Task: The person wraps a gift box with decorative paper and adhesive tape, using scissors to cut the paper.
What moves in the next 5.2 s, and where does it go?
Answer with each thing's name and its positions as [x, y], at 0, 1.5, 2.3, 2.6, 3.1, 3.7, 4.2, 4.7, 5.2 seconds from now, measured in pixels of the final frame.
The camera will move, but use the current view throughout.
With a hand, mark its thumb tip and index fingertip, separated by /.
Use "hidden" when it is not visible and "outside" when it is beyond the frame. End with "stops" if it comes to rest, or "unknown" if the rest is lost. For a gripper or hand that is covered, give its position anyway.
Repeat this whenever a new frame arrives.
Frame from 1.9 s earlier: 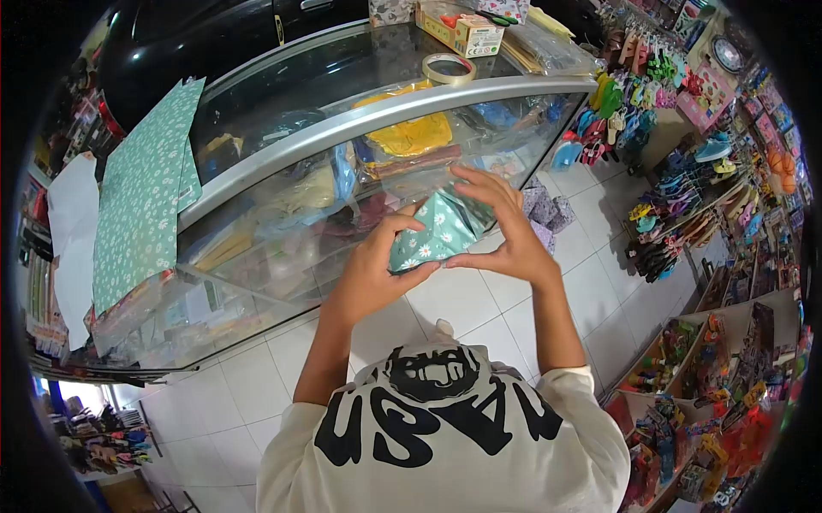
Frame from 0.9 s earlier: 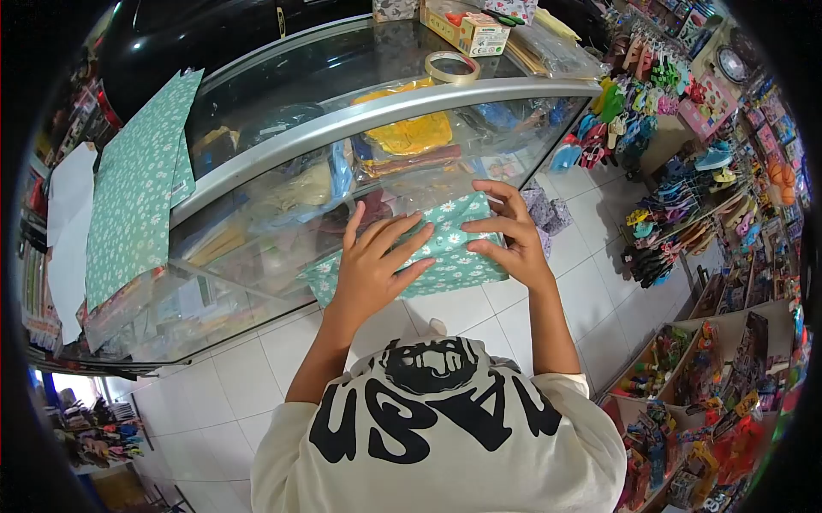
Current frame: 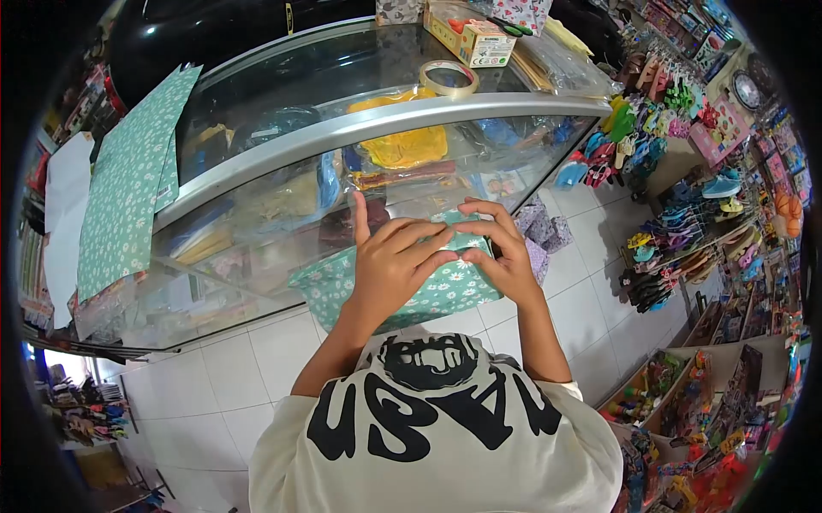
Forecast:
folded green daisy-print wrapping paper sleeve: [405, 274] [459, 269] [396, 259] [386, 266] [344, 301] [274, 314] [297, 317] [309, 334] [299, 339]
left hand: [451, 256]/[448, 238] [482, 266]/[478, 243] [295, 259]/[269, 239] [294, 264]/[273, 240] [287, 288]/[274, 256] [266, 316]/[247, 288] [283, 313]/[272, 278] [288, 316]/[288, 302] [264, 305]/[266, 298]
right hand: [456, 255]/[455, 234] [515, 247]/[513, 240] [498, 229]/[493, 223] [487, 243]/[483, 235] [432, 301]/[448, 276] [288, 324]/[281, 282] [302, 318]/[299, 280] [306, 324]/[301, 296] [319, 333]/[323, 310]

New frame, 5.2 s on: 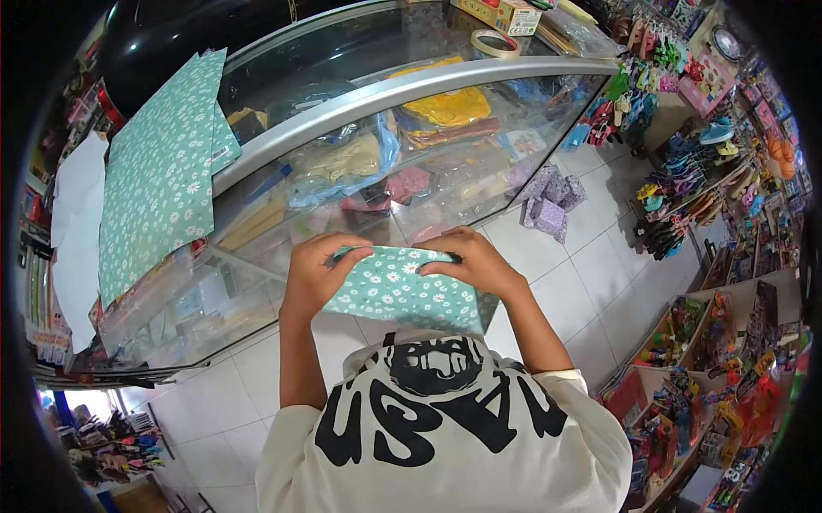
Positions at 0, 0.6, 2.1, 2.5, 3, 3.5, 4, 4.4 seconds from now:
folded green daisy-print wrapping paper sleeve: [403, 285] [420, 279] [598, 276] [601, 271] [594, 270] [581, 276] [580, 287] [581, 302]
left hand: [365, 252]/[366, 245] [359, 250]/[358, 241] [602, 266]/[601, 251] [566, 301]/[572, 271] [569, 302]/[578, 279] [564, 298]/[564, 280] [562, 301]/[554, 288] [557, 303]/[552, 291]
right hand: [422, 276]/[420, 254] [463, 273]/[461, 251] [617, 261]/[615, 246] [629, 270]/[630, 256] [630, 288]/[632, 266] [597, 281]/[595, 267] stops

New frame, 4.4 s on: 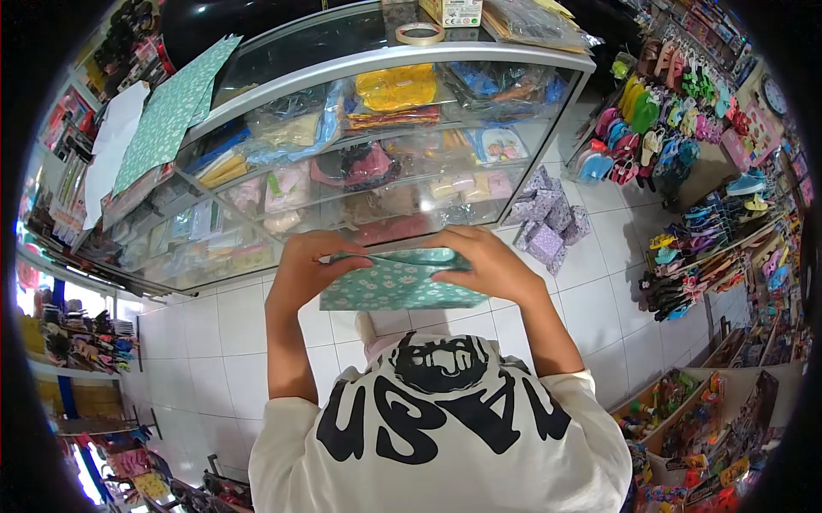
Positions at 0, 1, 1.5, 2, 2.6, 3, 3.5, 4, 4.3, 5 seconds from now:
folded green daisy-print wrapping paper sleeve: [402, 280] [438, 172] [436, 131] [426, 132] [463, 133] [443, 122] [450, 114] [458, 110] [453, 114] [460, 130]
left hand: [364, 267]/[360, 252] [345, 205]/[305, 151] [381, 177]/[380, 171] [377, 177]/[381, 162] [395, 206]/[389, 174] [377, 193]/[379, 191] [390, 190]/[393, 190] [405, 214]/[398, 212] [395, 217]/[390, 214] [390, 224]/[383, 215]
right hand: [433, 270]/[428, 248] [468, 202]/[471, 194] [449, 188]/[466, 168] [439, 198]/[440, 195] [473, 206]/[469, 194] [417, 232]/[451, 219] [448, 224]/[476, 212] [506, 228]/[508, 231] [503, 222]/[506, 224] [484, 230]/[498, 230]

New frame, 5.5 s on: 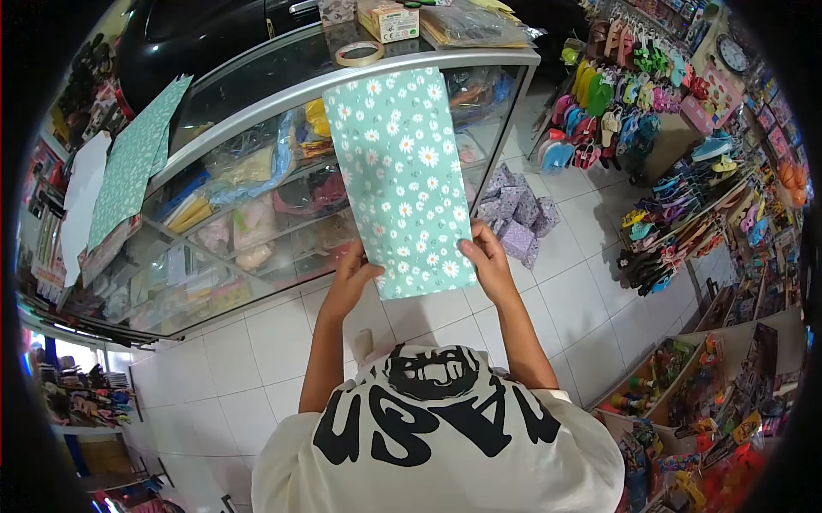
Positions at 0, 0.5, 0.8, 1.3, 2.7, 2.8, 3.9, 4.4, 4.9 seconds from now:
folded green daisy-print wrapping paper sleeve: [402, 186] [412, 206] [405, 210] [408, 219] [363, 186] [362, 181] [413, 247] [416, 265] [411, 258]
left hand: [381, 259]/[377, 241] [387, 257]/[368, 227] [384, 257]/[357, 220] [378, 274]/[380, 258] [343, 226]/[326, 201] [343, 227]/[331, 203] [392, 289]/[394, 265] [393, 285]/[397, 271] [398, 296]/[395, 275]
right hand: [454, 243]/[464, 241] [447, 257]/[458, 221] [446, 265]/[454, 222] [450, 268]/[446, 254] [399, 230]/[409, 195] [397, 227]/[406, 194] [444, 285]/[460, 246] stops

